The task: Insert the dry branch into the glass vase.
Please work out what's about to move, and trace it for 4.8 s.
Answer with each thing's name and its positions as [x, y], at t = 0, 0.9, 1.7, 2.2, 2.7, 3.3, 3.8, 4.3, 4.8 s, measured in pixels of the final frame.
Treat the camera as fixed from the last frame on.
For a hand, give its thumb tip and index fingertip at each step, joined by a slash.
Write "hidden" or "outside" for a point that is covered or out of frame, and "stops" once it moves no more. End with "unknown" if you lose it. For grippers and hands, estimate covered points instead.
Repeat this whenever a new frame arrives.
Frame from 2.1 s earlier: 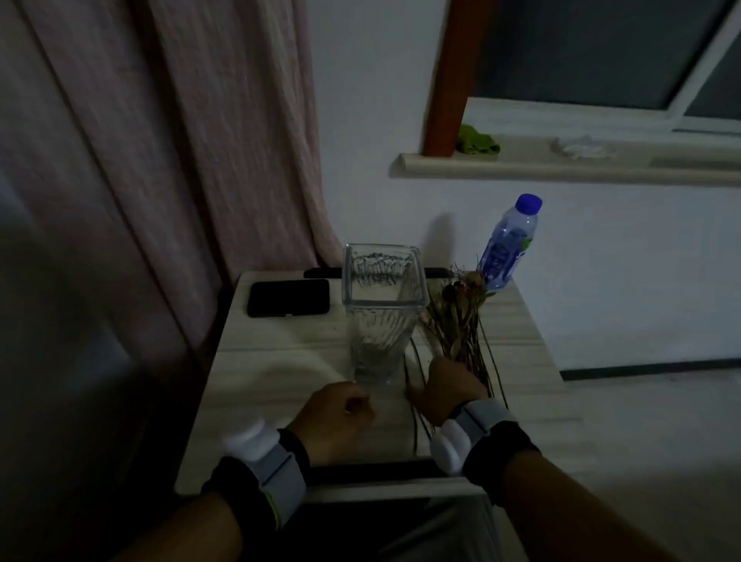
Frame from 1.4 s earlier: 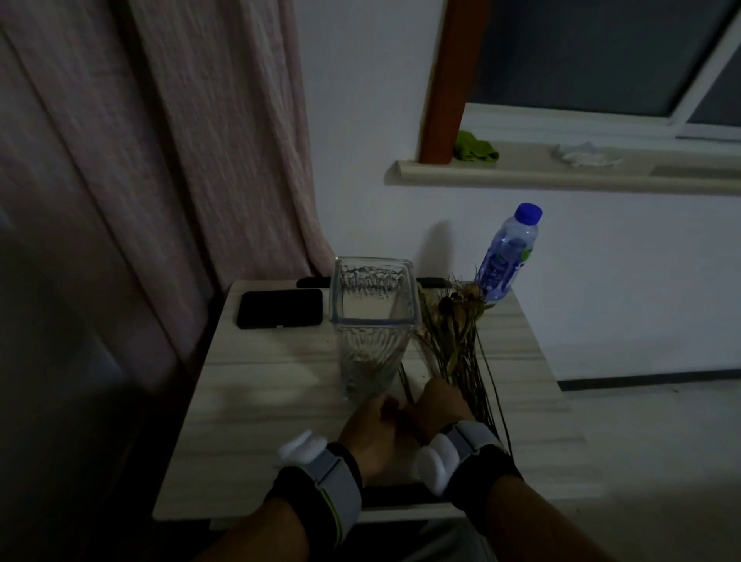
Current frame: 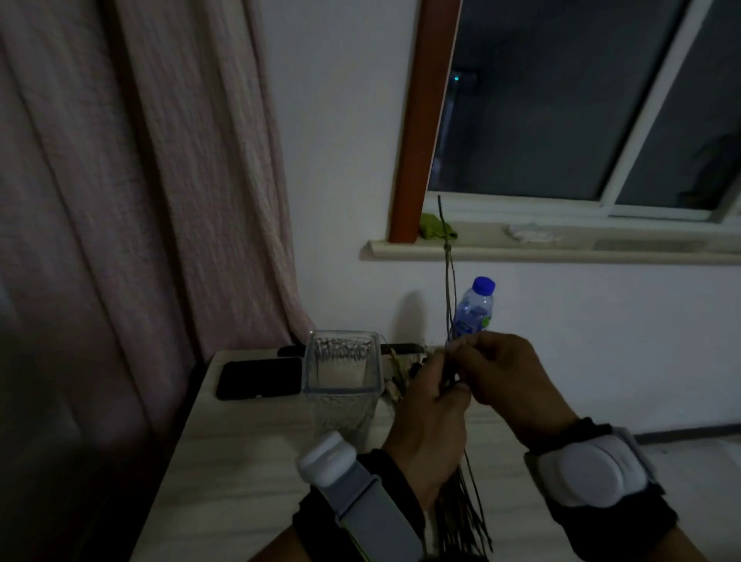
bare dry branch: [448, 304] [316, 185] [332, 199] [290, 175] [260, 203] [255, 231] [253, 240] [257, 239] [304, 188]
thin dry twigs with small buds: [453, 311] [334, 216] [345, 224] [350, 232] [358, 288] [327, 366] [322, 399] [323, 416] [323, 416]
left hand: [460, 384]/[475, 342] [335, 236]/[351, 243] [332, 262]/[347, 264] [316, 252]/[331, 246] [292, 273]/[304, 266] [288, 296]/[299, 291] [285, 301]/[298, 296] [288, 301]/[301, 296] [319, 267]/[333, 262]
right hand: [452, 345]/[445, 361] [349, 231]/[344, 249] [347, 187]/[341, 196] [360, 184]/[356, 195] [361, 254]/[361, 261] [324, 349]/[326, 348] [322, 367]/[325, 375] [322, 374]/[318, 363] [323, 224]/[328, 201]

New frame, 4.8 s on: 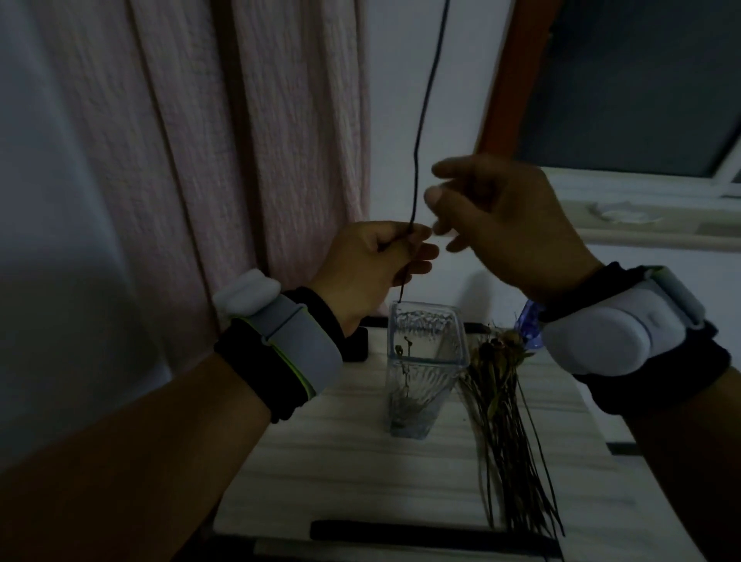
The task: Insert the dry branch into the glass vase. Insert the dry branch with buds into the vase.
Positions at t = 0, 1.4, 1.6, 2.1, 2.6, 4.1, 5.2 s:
bare dry branch: [417, 151] [407, 342] [407, 345] [410, 356] [404, 369] stops
dry branch with dark round buds: [533, 426] [533, 426] [533, 426] [533, 426] [533, 426] [543, 435] [552, 416]
left hand: [416, 235]/[429, 231] [388, 287]/[397, 276] [377, 288]/[387, 281] [380, 287]/[389, 280] [384, 274]/[393, 264] [492, 440]/[500, 447] [495, 434]/[502, 433]
right hand: [433, 189]/[434, 166] [413, 324]/[411, 333] [411, 332]/[418, 338] [415, 317]/[409, 324] [434, 271]/[431, 275] [536, 429]/[545, 451] [543, 402]/[538, 407]

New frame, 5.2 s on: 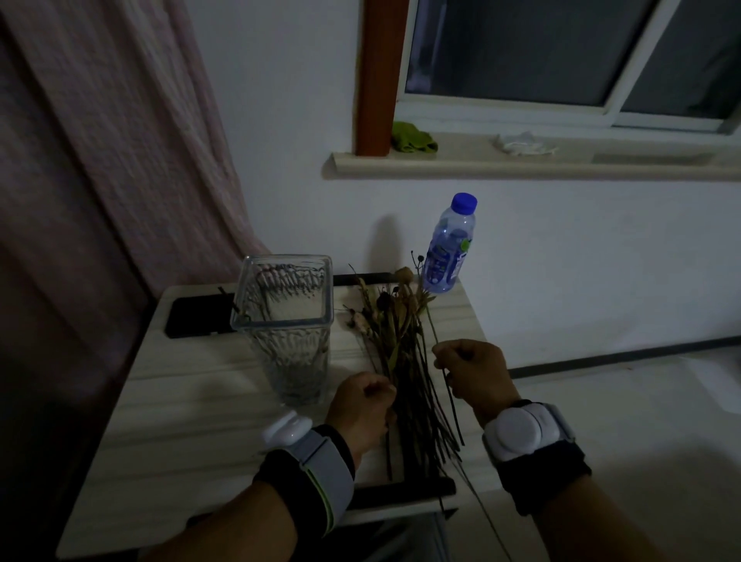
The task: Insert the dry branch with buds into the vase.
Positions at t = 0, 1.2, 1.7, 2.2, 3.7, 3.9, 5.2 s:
dry branch with dark round buds: [441, 362] [432, 343] [436, 376] [445, 412] [433, 197] [366, 57] [260, 166]
left hand: [390, 387]/[397, 386] [436, 365]/[447, 363] [437, 407]/[444, 402] [449, 466]/[457, 470] [436, 298]/[453, 309] [384, 155]/[408, 157] [232, 219]/[242, 205]
right hand: [439, 347]/[434, 352] [433, 322]/[429, 331] [461, 371]/[458, 386] [499, 507]/[501, 528] [465, 260]/[440, 264] [427, 143]/[396, 165] [263, 243]/[261, 252]

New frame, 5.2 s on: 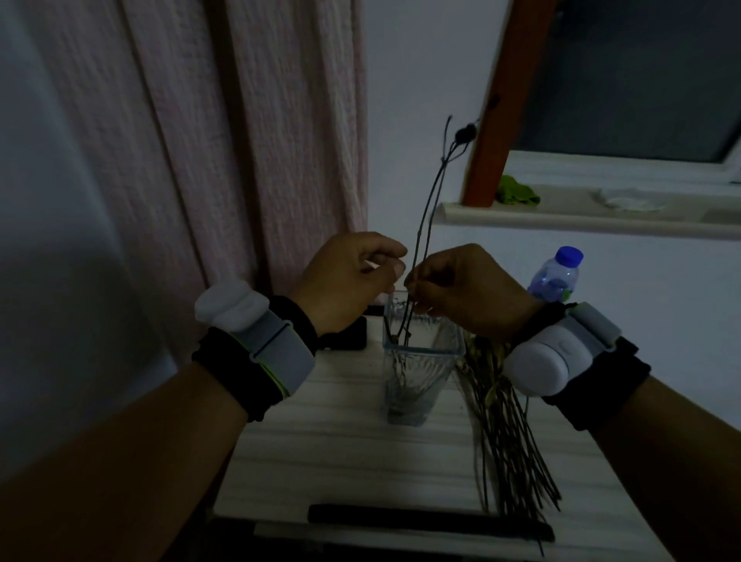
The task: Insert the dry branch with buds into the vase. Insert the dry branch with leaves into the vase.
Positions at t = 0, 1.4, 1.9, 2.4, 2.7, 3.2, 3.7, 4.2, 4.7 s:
dry branch with dark round buds: [424, 226] [392, 327] stops
left hand: [399, 265]/[406, 254] [390, 307]/[396, 309] [384, 314]/[391, 311] [380, 321]/[384, 303] [372, 330]/[373, 324] [369, 364]/[368, 343] [410, 440]/[414, 443] [478, 448]/[481, 446] [481, 447]/[481, 438]
right hand: [413, 284]/[411, 290] [406, 327]/[399, 330] [404, 329]/[399, 330] [406, 324]/[403, 322] [412, 305]/[409, 310] [488, 284]/[485, 290] [533, 392]/[539, 410] [501, 414]/[511, 427] [490, 418]/[502, 434]

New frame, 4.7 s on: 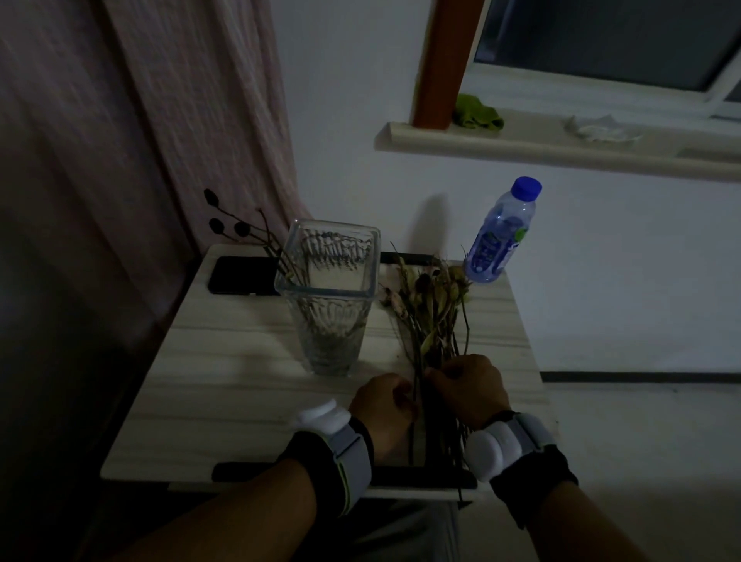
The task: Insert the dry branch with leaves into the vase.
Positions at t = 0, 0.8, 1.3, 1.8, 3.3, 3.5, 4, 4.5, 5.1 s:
dry branch with yellow leaves: [440, 319] [436, 317] [437, 288] [444, 240] outside outside [339, 172] [320, 234] [322, 257]
left hand: [411, 398]/[414, 388] [424, 394]/[410, 378] [423, 393]/[408, 375] [431, 351]/[443, 360] [432, 122]/[427, 79] outside [175, 37]/[192, 35] [243, 159]/[256, 160] [262, 159]/[283, 161]
right hand: [425, 367]/[436, 383] [431, 349]/[432, 367] [437, 330]/[437, 348] [443, 298]/[438, 320] outside outside [334, 137]/[338, 136] [309, 218]/[312, 202] [306, 247]/[316, 223]

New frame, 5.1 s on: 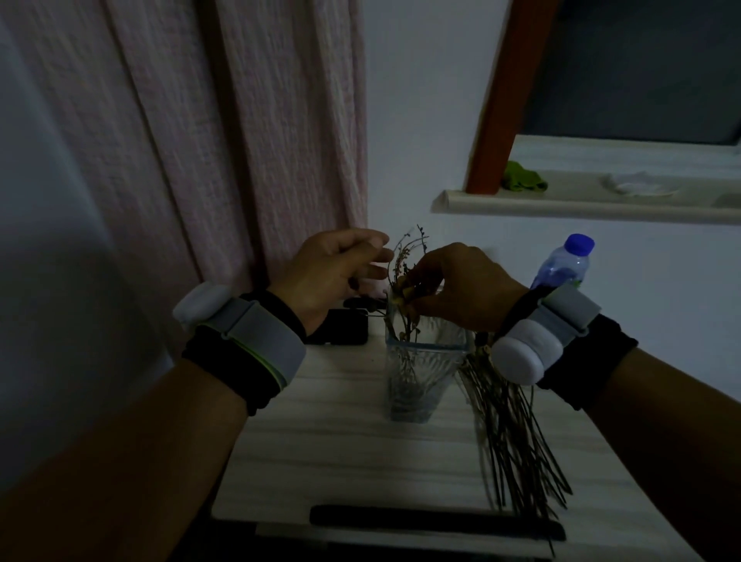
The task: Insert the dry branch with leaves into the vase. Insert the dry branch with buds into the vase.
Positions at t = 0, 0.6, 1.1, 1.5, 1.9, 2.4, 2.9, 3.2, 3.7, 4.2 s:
left hand: [378, 241]/[389, 239] [380, 238]/[389, 238] [381, 235]/[390, 234] [350, 227]/[375, 246] [322, 261]/[355, 279] [374, 400]/[381, 403] [467, 441]/[475, 443] [479, 443]/[486, 438] [482, 442]/[495, 444] [483, 447]/[494, 443]
right hand: [402, 306]/[407, 285] [401, 300]/[410, 279] [399, 302]/[410, 272] [404, 290]/[422, 262] [452, 247]/[453, 285] [514, 311]/[514, 335] [515, 389]/[523, 402] [489, 405]/[496, 420] [479, 411]/[491, 421] [477, 411]/[497, 414]

